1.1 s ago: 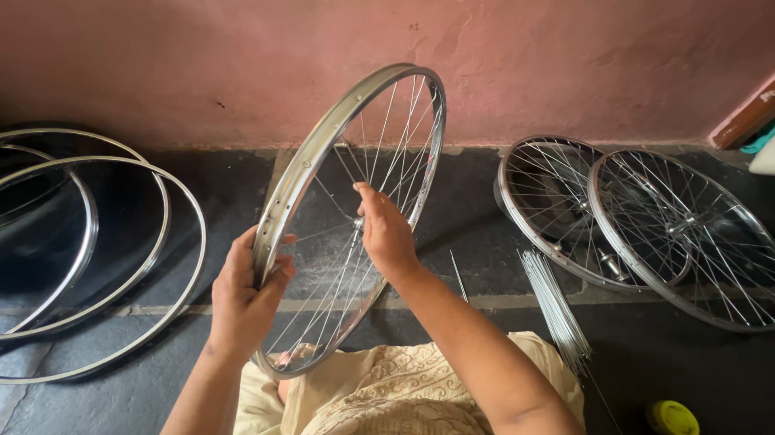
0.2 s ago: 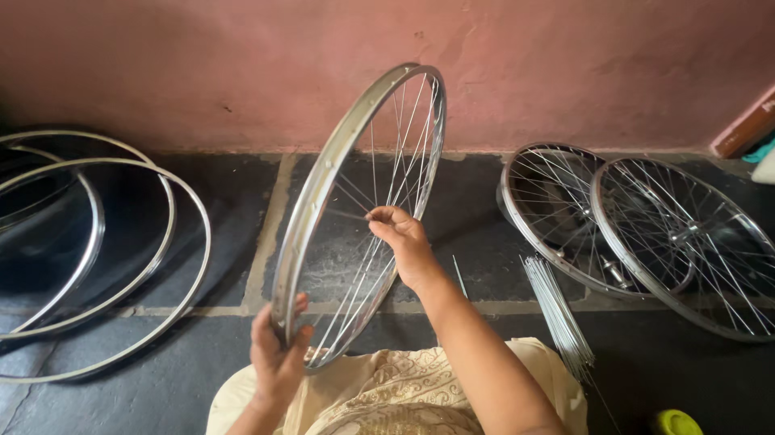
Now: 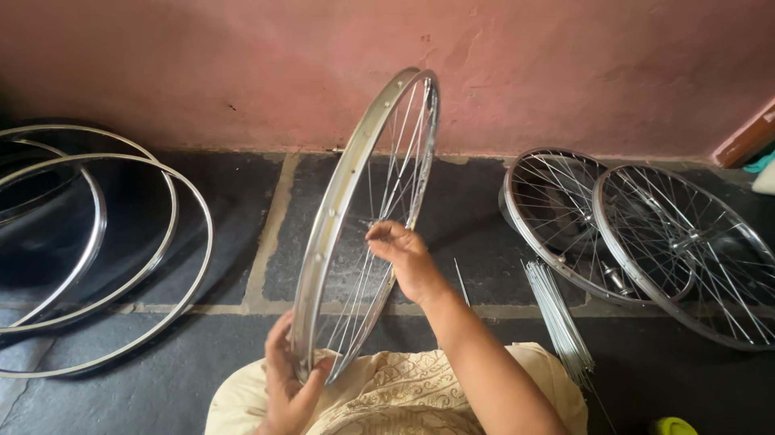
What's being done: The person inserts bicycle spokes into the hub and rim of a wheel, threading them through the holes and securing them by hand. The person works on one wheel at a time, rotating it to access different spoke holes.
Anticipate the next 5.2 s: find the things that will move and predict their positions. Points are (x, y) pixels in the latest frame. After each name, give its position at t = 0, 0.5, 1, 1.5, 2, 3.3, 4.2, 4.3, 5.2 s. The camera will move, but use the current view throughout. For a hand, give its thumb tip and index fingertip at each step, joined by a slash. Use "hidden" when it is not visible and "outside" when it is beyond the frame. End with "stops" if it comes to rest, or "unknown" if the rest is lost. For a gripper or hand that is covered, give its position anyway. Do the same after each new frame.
partly spoked silver bicycle wheel: (364, 225) (354, 244) (361, 240) (344, 241) (336, 236) (341, 236) (341, 238) (341, 239) (352, 236)
clear plastic jar of spoke nipples: (662, 429) (662, 429) (662, 429) (662, 429) hidden hidden hidden hidden (385, 329)
yellow-green jar lid: (677, 429) (677, 429) (677, 429) (677, 429) hidden (498, 312) (495, 322) (495, 324) (420, 328)
left hand: (325, 359)/(292, 311) (326, 318)/(318, 237) (340, 333)/(350, 279) (300, 365)/(316, 315) (273, 373)/(290, 329) (294, 362)/(306, 317) (299, 364)/(316, 329) (301, 362)/(315, 329) (332, 389)/(338, 292)
right hand: (374, 245)/(373, 237) (370, 256)/(369, 253) (358, 275)/(357, 271) (468, 294)/(471, 281) (635, 431)/(687, 423) (476, 333)/(487, 306) (476, 343)/(489, 315) (479, 348)/(486, 316) (378, 371)/(416, 284)

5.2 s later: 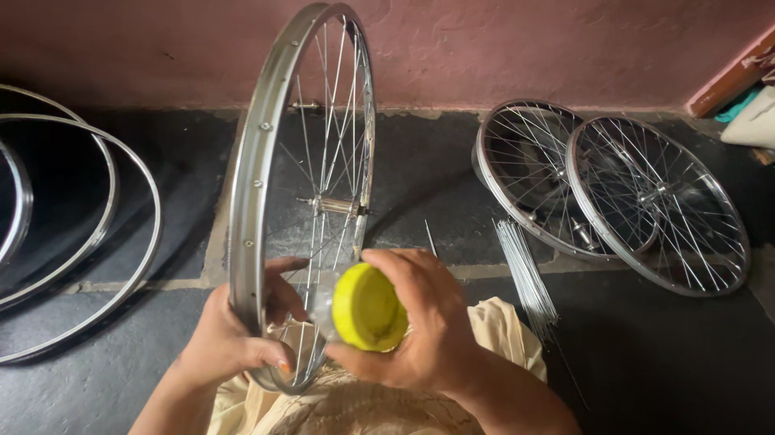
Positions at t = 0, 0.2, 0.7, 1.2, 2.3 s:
clear plastic jar of spoke nipples: (334, 308) (303, 306) (305, 305) (306, 306) (330, 314)
yellow-green jar lid: (369, 307) (323, 302) (317, 299) (315, 297) (571, 353)
left hand: (291, 365)/(297, 263) (302, 363)/(304, 257) (301, 352)/(313, 272) (295, 354)/(310, 274) (308, 366)/(323, 276)
right hand: (334, 348)/(371, 256) (278, 352)/(327, 246) (289, 354)/(308, 253) (309, 363)/(330, 236) (557, 349)/(599, 356)

